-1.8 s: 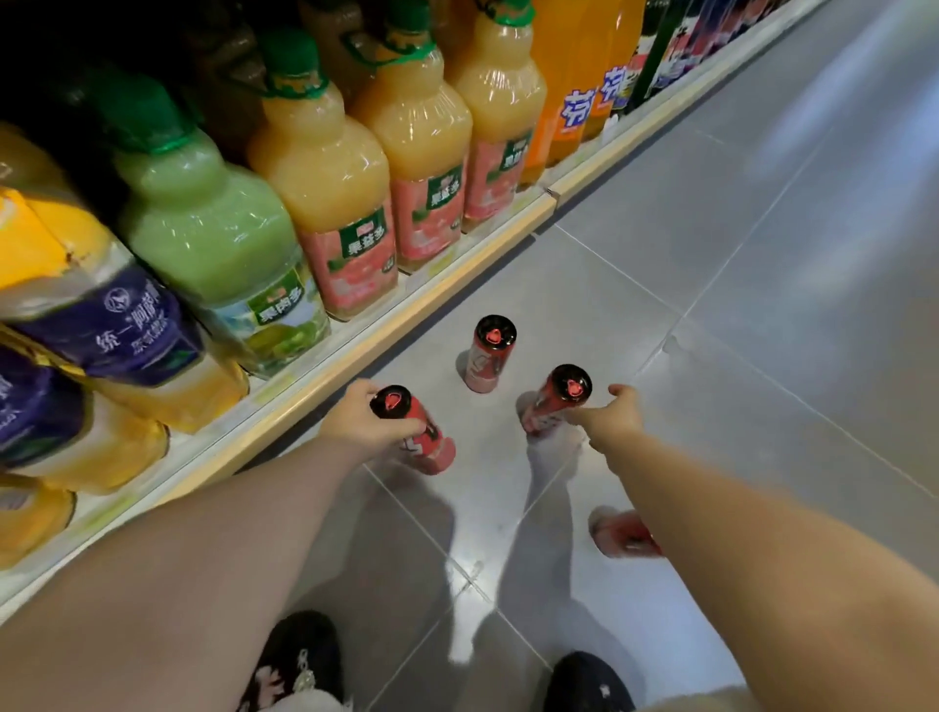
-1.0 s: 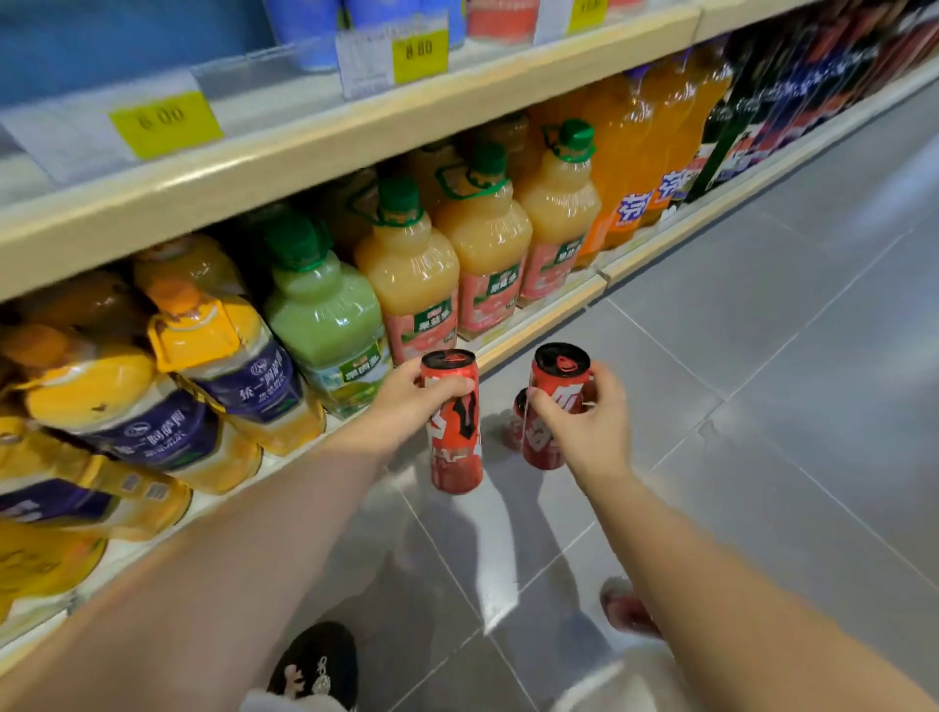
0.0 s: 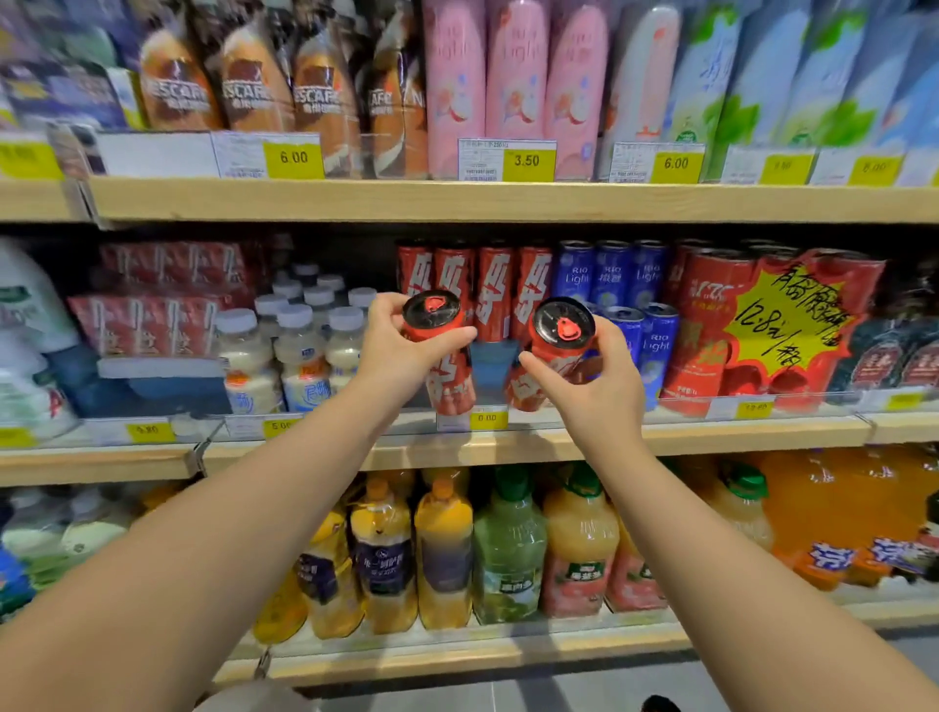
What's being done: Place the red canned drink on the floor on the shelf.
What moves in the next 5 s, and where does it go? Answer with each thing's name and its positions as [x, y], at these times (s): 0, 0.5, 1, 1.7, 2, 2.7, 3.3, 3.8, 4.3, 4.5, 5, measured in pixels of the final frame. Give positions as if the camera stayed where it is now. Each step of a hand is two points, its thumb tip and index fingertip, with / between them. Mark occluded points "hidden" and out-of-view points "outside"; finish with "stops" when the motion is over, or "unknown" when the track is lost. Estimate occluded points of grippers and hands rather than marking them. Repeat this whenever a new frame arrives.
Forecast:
red drink can with black top: [443, 355] [411, 369] [414, 360] stops
red drink can with black top: [547, 354] [495, 344] [461, 355] stops
red drink can with black top: [660, 705] [660, 705] [660, 705] [660, 705] [660, 705] [660, 705] [660, 705] outside [607, 678] [581, 618] [507, 497]
red drink can with black top: outside outside outside outside outside outside outside outside outside [663, 686] [591, 490]
left hand: [475, 331]/[421, 304] [445, 339]/[388, 324] [427, 354]/[400, 345] [436, 403]/[397, 364] [438, 403]/[393, 361] [539, 579]/[552, 556] outside/[621, 693] outside/[657, 704] [625, 674]/[600, 640] [601, 616]/[576, 579] [535, 452]/[508, 440]
right hand: [521, 354]/[565, 316] [478, 340]/[514, 310] [442, 337]/[480, 331] [446, 366]/[482, 350] [445, 367]/[467, 350] [627, 576]/[633, 568] outside outside outside [646, 692]/[681, 671] [573, 472]/[599, 449]

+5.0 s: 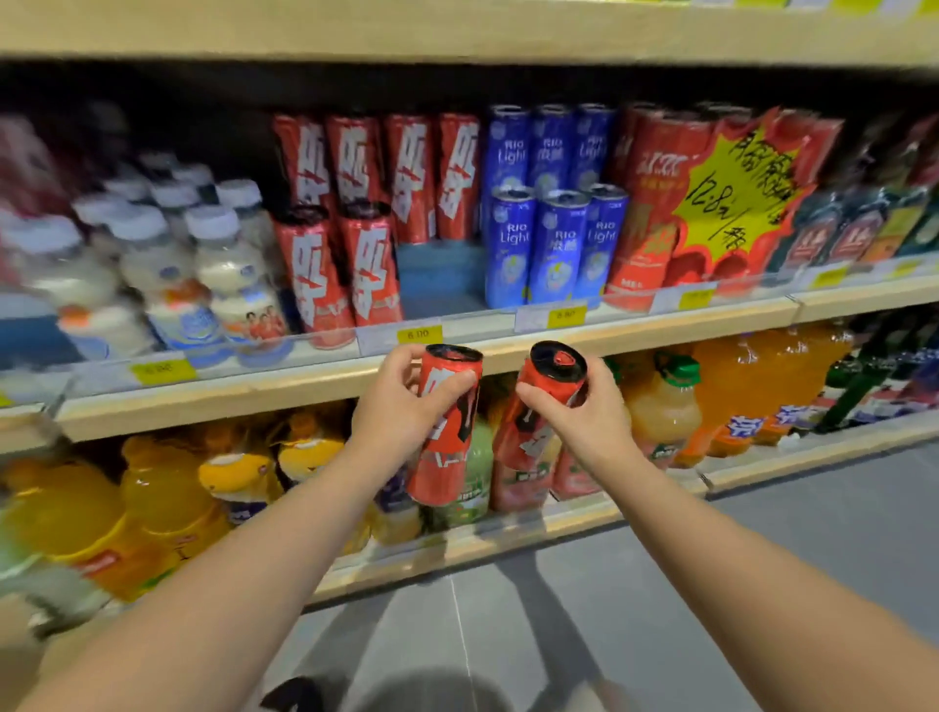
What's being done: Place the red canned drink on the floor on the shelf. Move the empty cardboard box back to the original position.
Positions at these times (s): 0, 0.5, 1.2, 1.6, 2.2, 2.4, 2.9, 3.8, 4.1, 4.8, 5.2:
red drink can with black top: [445, 426] [428, 278] [426, 265] [425, 267] [410, 232] [410, 232] [421, 254] [424, 268] stops
red drink can with black top: [537, 405] [517, 316] [514, 295] [523, 275] [490, 250] [481, 227] [473, 264] [475, 275] stops
left hand: [472, 371]/[442, 359] [467, 233]/[434, 188] [457, 217]/[412, 199] [437, 246]/[409, 194] [494, 298]/[469, 245] [467, 278]/[437, 195] [423, 298]/[414, 203] [345, 412]/[327, 383] [125, 703]/[100, 682] outside outside
right hand: [517, 388]/[543, 359] [492, 287]/[526, 263] [485, 270]/[527, 237] [497, 245]/[542, 222] [467, 231]/[506, 198] [457, 221]/[494, 174] [445, 236]/[498, 225] [374, 340]/[383, 323] [191, 548]/[215, 530] outside outside

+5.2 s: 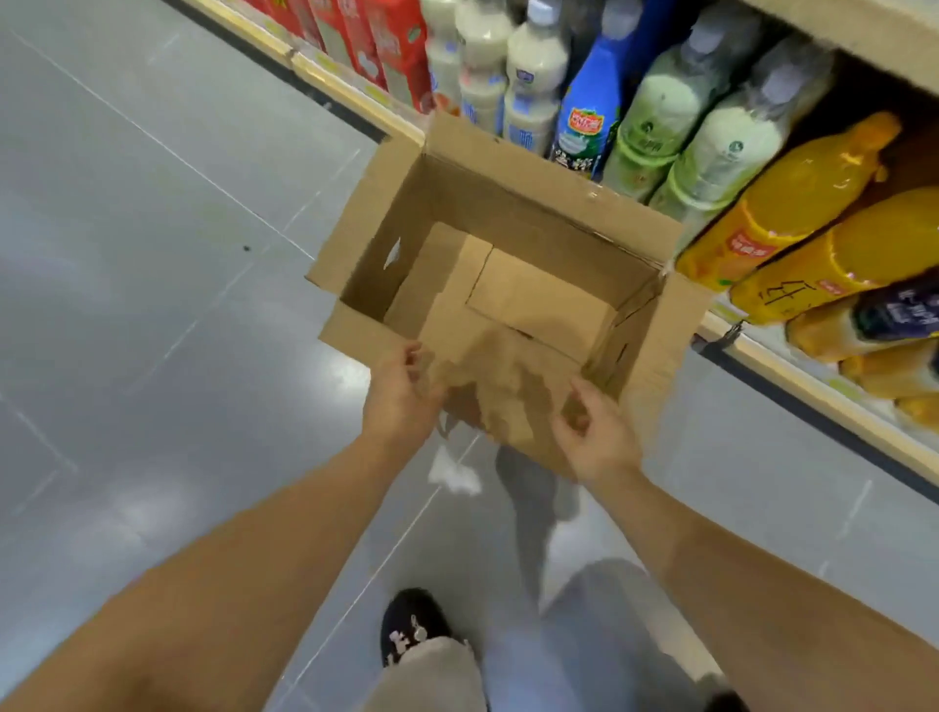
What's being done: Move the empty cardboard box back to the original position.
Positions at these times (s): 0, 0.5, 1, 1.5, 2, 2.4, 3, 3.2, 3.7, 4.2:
empty open cardboard box: [506, 294] [506, 294] [491, 289] [479, 303] [435, 572] hidden hidden hidden hidden hidden
left hand: [445, 372]/[426, 346] [353, 273]/[343, 256] [366, 247]/[354, 221] [359, 192]/[376, 162] [349, 187]/[414, 97] unknown
right hand: [550, 411]/[569, 372] [626, 372]/[649, 350] [615, 372]/[648, 371] [586, 465]/[622, 467] outside unknown

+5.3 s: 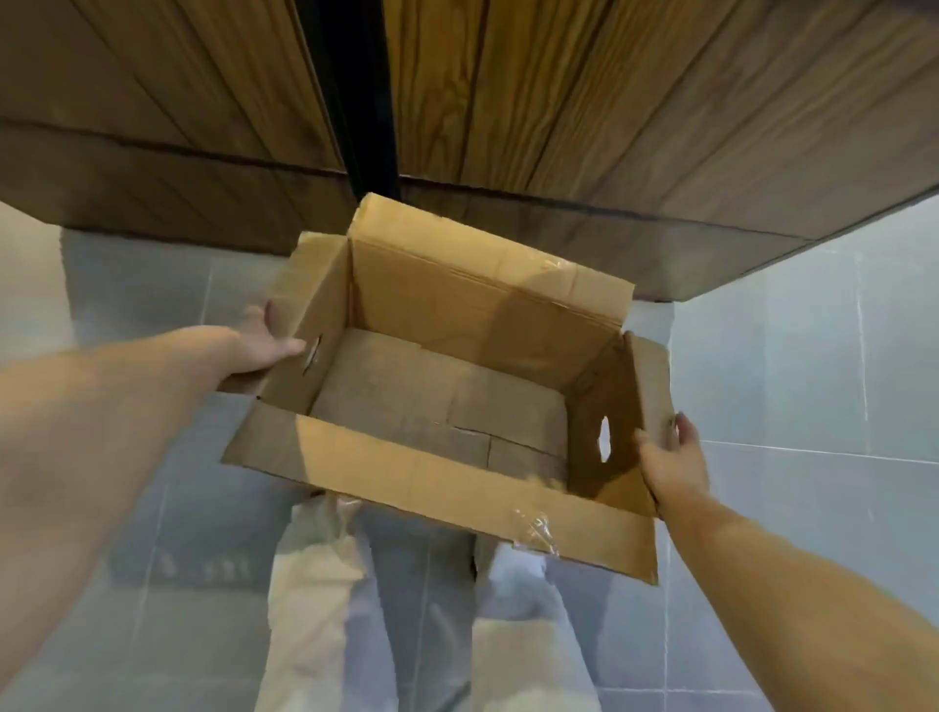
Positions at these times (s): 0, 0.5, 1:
empty open cardboard box: [455, 393] [538, 375] [531, 358]
left hand: [304, 343]/[266, 309] [439, 372]/[409, 343] [434, 373]/[408, 346]
right hand: [632, 430]/[675, 414] [650, 397]/[669, 384] [632, 385]/[653, 373]

